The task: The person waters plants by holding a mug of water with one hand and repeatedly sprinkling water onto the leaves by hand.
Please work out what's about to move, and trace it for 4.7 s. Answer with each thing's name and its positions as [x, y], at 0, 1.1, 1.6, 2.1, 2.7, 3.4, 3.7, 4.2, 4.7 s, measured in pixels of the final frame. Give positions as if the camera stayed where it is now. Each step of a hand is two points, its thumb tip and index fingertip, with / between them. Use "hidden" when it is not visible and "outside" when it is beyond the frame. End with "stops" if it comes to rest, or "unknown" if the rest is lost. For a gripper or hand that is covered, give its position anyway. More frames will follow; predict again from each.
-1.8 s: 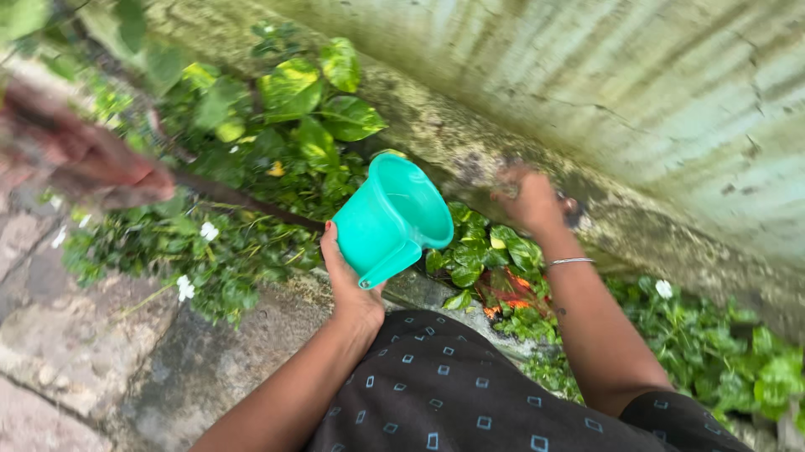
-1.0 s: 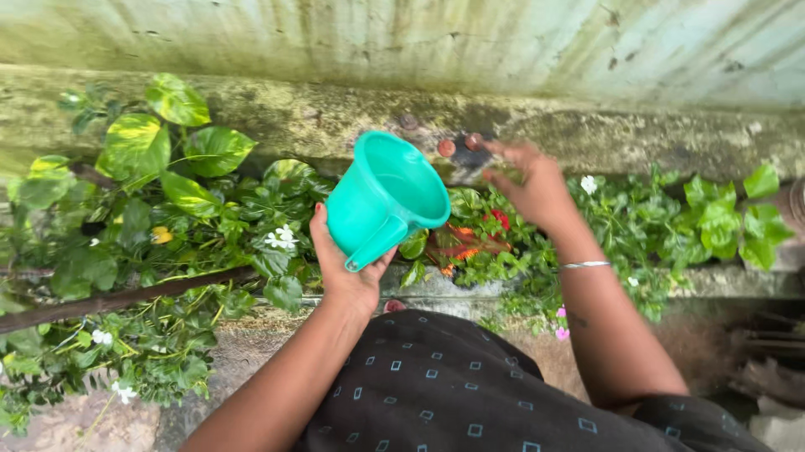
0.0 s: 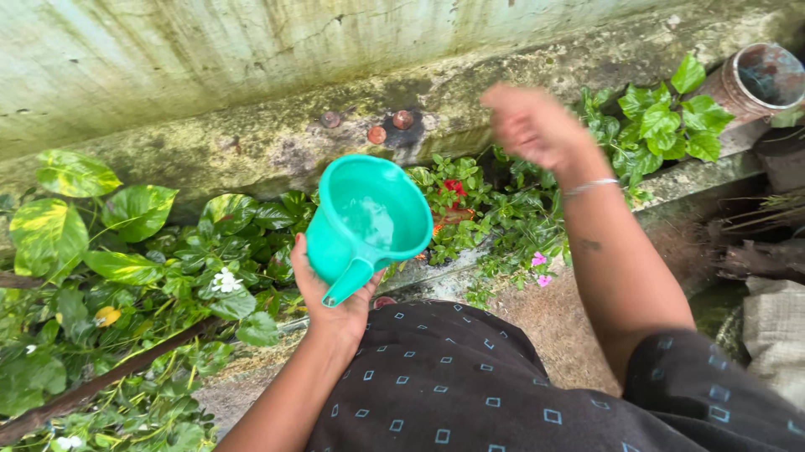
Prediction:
teal plastic mug: [367, 223] [272, 264] [194, 313] [131, 362] [81, 382] [156, 304] [187, 271] [257, 237] [315, 224]
left hand: [297, 238]/[339, 223] [203, 314]/[246, 279] [126, 388]/[177, 339] outside/[119, 398] outside/[78, 419] [76, 362]/[140, 319] [104, 331]/[166, 290] [181, 283]/[231, 252] [244, 257]/[286, 236]
right hand: [488, 98]/[520, 112] [288, 110]/[327, 122] [168, 175]/[196, 187] [123, 211]/[137, 230] [121, 240]/[120, 237] [213, 282]/[192, 277] [155, 229]/[185, 217] [353, 127]/[376, 131] [553, 13]/[578, 44]

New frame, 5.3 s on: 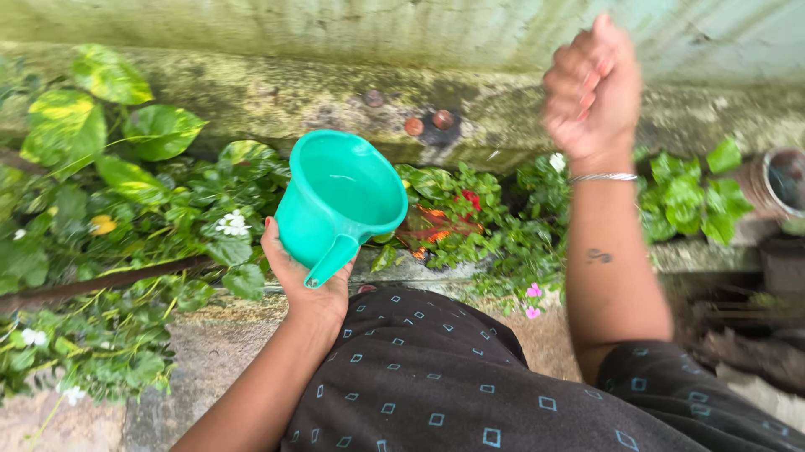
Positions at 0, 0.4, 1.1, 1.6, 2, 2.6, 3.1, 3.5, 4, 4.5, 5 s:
teal plastic mug: [340, 202] [244, 228] [84, 294] [64, 293] [21, 312] [19, 321] [43, 317] [13, 338] [21, 331] [49, 317] [28, 323]
left hand: [265, 220]/[306, 201] [164, 274]/[212, 236] outside/[60, 322] outside/[48, 312] outside/[13, 340] outside/[10, 348] outside/[28, 337] outside/[2, 361] outside/[10, 359] outside/[35, 339] outside/[18, 352]
right hand: [605, 31]/[610, 78] [348, 82]/[355, 101] [134, 158]/[124, 162] [86, 295]/[71, 291] outside outside [103, 318]/[76, 317] outside outside [95, 300]/[82, 296] outside

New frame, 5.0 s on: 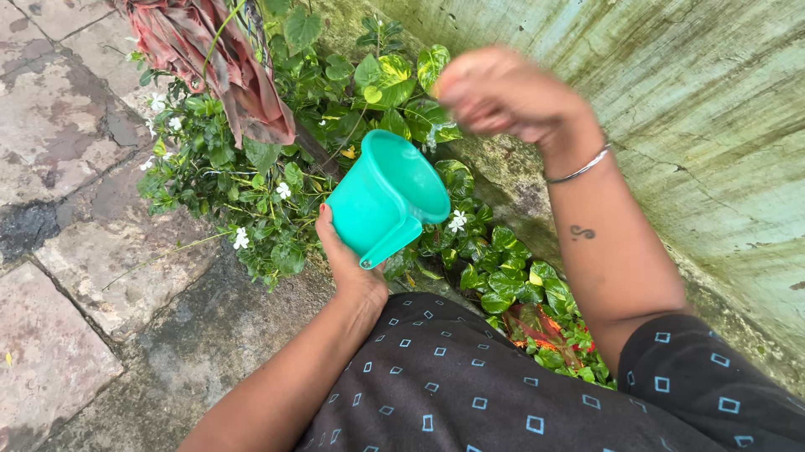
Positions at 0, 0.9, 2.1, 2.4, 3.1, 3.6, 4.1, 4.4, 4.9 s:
teal plastic mug: [385, 197] [395, 195] [456, 196] [509, 205] [611, 262] [641, 290] [648, 313] [658, 322] [647, 326]
left hand: [321, 207]/[345, 206] [333, 203]/[351, 203] [398, 197]/[416, 197] [456, 198]/[470, 201] [578, 232]/[582, 249] [607, 254]/[615, 267] [613, 276]/[617, 290] [629, 282]/[633, 295] [628, 290]/[623, 312]
right hand: [452, 89]/[454, 102] [474, 114]/[475, 133] [617, 116]/[642, 142] [640, 179]/[667, 200] [624, 279]/[608, 259] outside outside outside [636, 348]/[630, 341]

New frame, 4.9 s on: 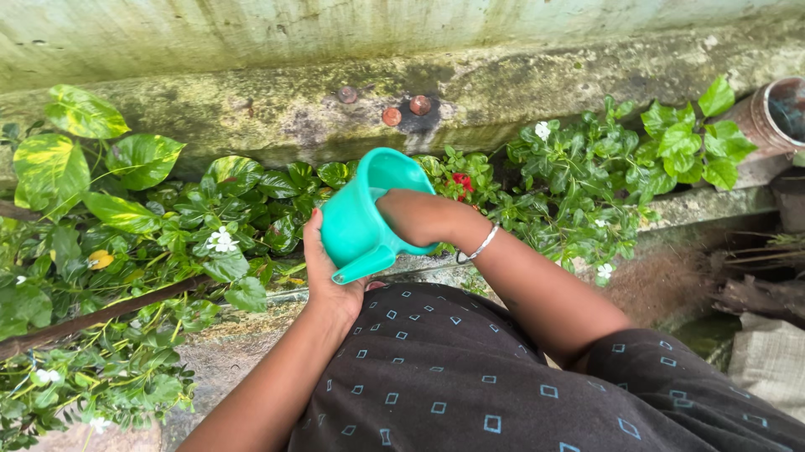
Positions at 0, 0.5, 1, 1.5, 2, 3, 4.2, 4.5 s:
teal plastic mug: [372, 215] [360, 204] [347, 207] [339, 223] [315, 227] [206, 254] [61, 322] [56, 325]
left hand: [314, 213]/[355, 216] [288, 212]/[328, 204] [277, 222]/[314, 206] [275, 237]/[312, 224] [245, 259]/[285, 232] [130, 311]/[174, 274] outside/[51, 348] outside/[51, 351]
right hand: [393, 231]/[389, 227] [512, 121]/[538, 144] [499, 86]/[511, 112] [362, 223]/[351, 216] [379, 125]/[418, 131] [257, 147]/[275, 158] outside/[18, 229] outside

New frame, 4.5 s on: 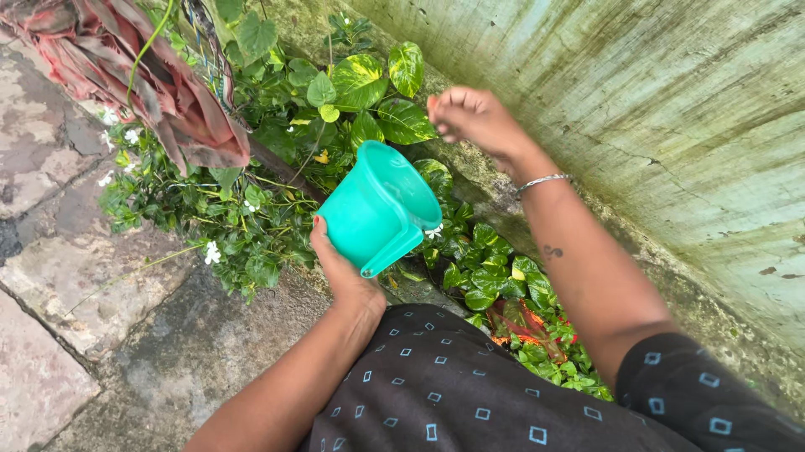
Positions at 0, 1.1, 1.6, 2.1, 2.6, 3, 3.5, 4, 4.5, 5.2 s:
teal plastic mug: [379, 207] [368, 212] [391, 207] [447, 222] [493, 226] [538, 245] [642, 297] [674, 352] [656, 339] [594, 301]
left hand: [314, 221]/[341, 213] [302, 227]/[326, 218] [325, 216]/[351, 211] [394, 217]/[413, 217] [437, 225]/[452, 222] [490, 237]/[502, 235] [609, 263]/[617, 278] [645, 304]/[651, 322] [627, 299]/[631, 315] [560, 273]/[567, 280]
right hand: [429, 109]/[432, 124] [422, 72]/[438, 95] [456, 148]/[449, 156] [432, 243]/[417, 221] [608, 190]/[632, 204] [667, 246]/[681, 261] [690, 323]/[676, 310] outside/[798, 382] [773, 338]/[758, 338] [606, 318]/[612, 318]

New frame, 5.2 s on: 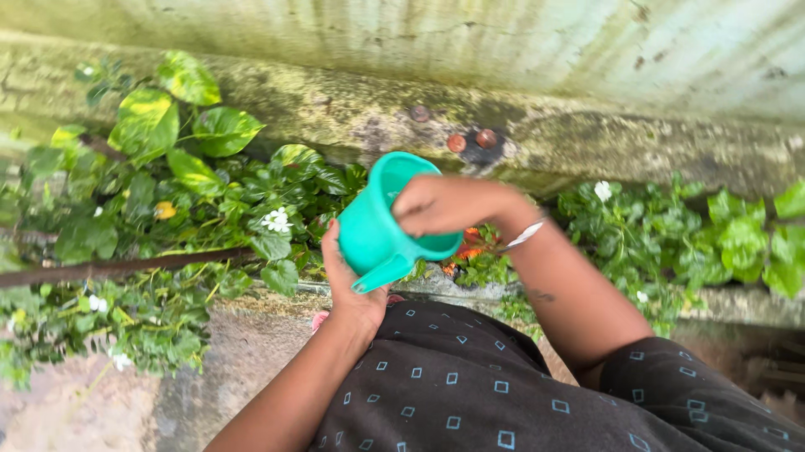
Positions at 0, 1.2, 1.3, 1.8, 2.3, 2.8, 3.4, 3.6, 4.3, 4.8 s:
teal plastic mug: [392, 222] [184, 268] [167, 267] [125, 280] [126, 268] [119, 281] [135, 322] [150, 351] outside outside
left hand: [331, 221]/[365, 215] [111, 316]/[162, 282] [93, 324]/[145, 289] [51, 338]/[107, 303] [56, 321]/[114, 288] [45, 341]/[106, 304] [62, 391]/[117, 337] [85, 425]/[134, 366] outside outside
right hand: [409, 232]/[422, 226] [197, 254]/[193, 249] [121, 224]/[139, 226] [28, 120]/[24, 119] [194, 272]/[167, 267] [27, 146]/[33, 154] [193, 302]/[183, 302] [188, 346]/[180, 348] [24, 310]/[30, 303] outside

